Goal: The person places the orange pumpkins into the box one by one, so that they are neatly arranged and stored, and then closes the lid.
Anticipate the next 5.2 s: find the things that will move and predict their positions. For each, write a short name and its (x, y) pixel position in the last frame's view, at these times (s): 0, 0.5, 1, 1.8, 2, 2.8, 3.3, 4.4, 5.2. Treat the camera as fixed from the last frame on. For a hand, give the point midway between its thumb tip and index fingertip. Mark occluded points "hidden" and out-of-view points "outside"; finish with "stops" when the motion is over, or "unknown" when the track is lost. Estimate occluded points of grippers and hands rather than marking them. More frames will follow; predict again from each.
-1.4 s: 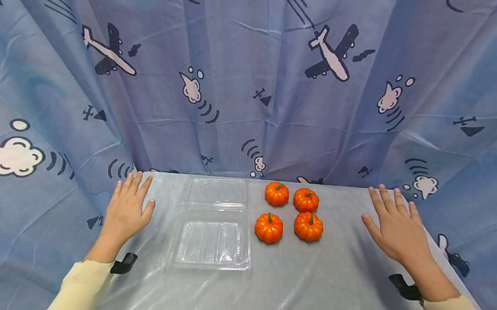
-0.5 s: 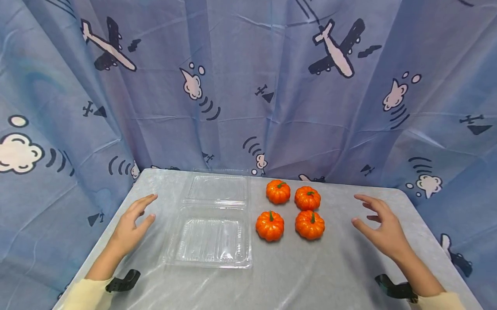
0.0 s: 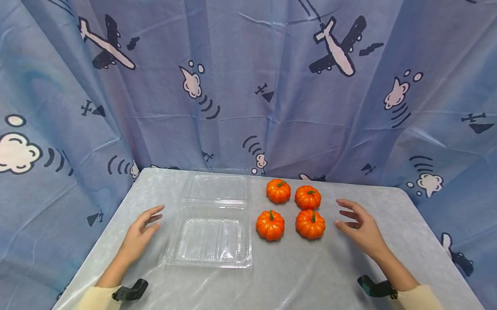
small orange pumpkin: (310, 225) (310, 225) (310, 224) (312, 219) (310, 215) (287, 205) (266, 204) (221, 218) (199, 233)
left hand: (171, 214) (177, 221) (181, 225) stops
right hand: (342, 209) (326, 216) (321, 218) (323, 215) (322, 212) (298, 202) (278, 202) (231, 215) (208, 230)

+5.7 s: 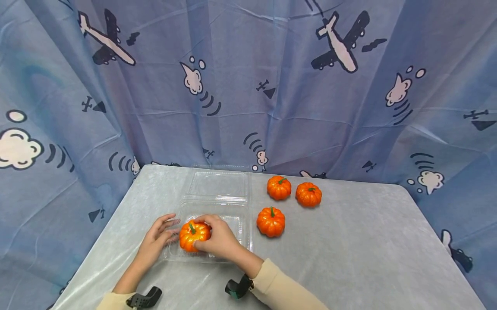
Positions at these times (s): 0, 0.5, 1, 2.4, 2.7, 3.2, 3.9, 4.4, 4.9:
right hand: (203, 233) (202, 236) (201, 238) (212, 221) (224, 214) (249, 203) (278, 203) (281, 209) (280, 213)

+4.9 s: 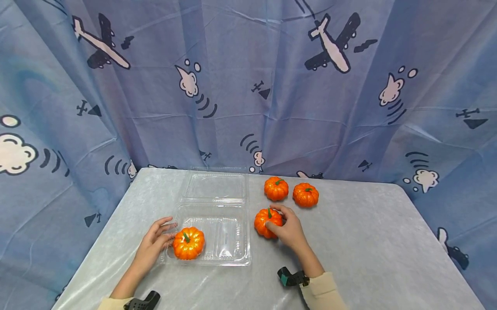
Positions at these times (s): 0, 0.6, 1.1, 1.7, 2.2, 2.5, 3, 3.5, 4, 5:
small orange pumpkin: (269, 223) (268, 221) (265, 216) (248, 216) (228, 230) (222, 237) (219, 243) (219, 246) (220, 246) (223, 245)
right hand: (277, 214) (277, 212) (274, 208) (256, 209) (234, 225) (228, 232) (223, 239) (223, 242) (226, 241) (234, 225)

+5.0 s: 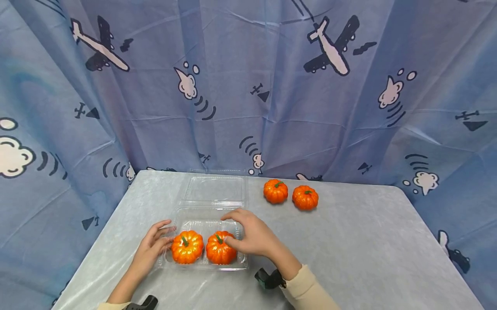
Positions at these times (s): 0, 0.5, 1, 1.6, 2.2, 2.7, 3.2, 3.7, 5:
small orange pumpkin: (305, 198) (305, 198) (305, 198) (305, 198) (305, 198) (304, 198) (305, 198) (305, 198) (293, 188)
right hand: (232, 228) (255, 205) (275, 192) (300, 187) (316, 190) (317, 193) (318, 194) (318, 194) (307, 184)

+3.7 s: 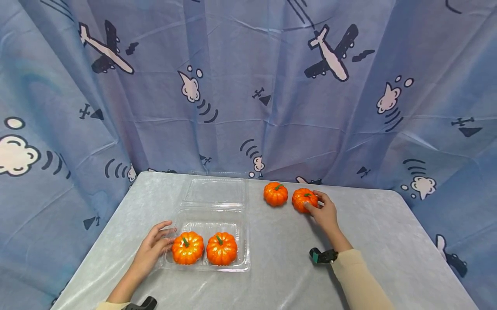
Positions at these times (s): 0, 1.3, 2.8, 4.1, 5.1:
small orange pumpkin: (304, 201) (294, 189) (233, 195) (200, 218) (196, 220)
right hand: (318, 197) (307, 187) (245, 193) (209, 217) (205, 218)

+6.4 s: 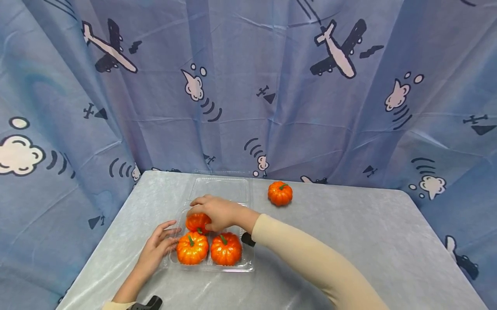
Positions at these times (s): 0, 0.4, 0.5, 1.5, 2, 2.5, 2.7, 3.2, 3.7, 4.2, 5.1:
small orange pumpkin: (280, 194) (280, 194) (280, 194) (280, 194) (280, 194) (280, 194) (280, 194) (280, 194) (279, 194) (279, 194) (255, 201)
right hand: (205, 221) (213, 210) (214, 208) (258, 181) (280, 175) (292, 179) (293, 183) (290, 188) (290, 189) (289, 189) (265, 199)

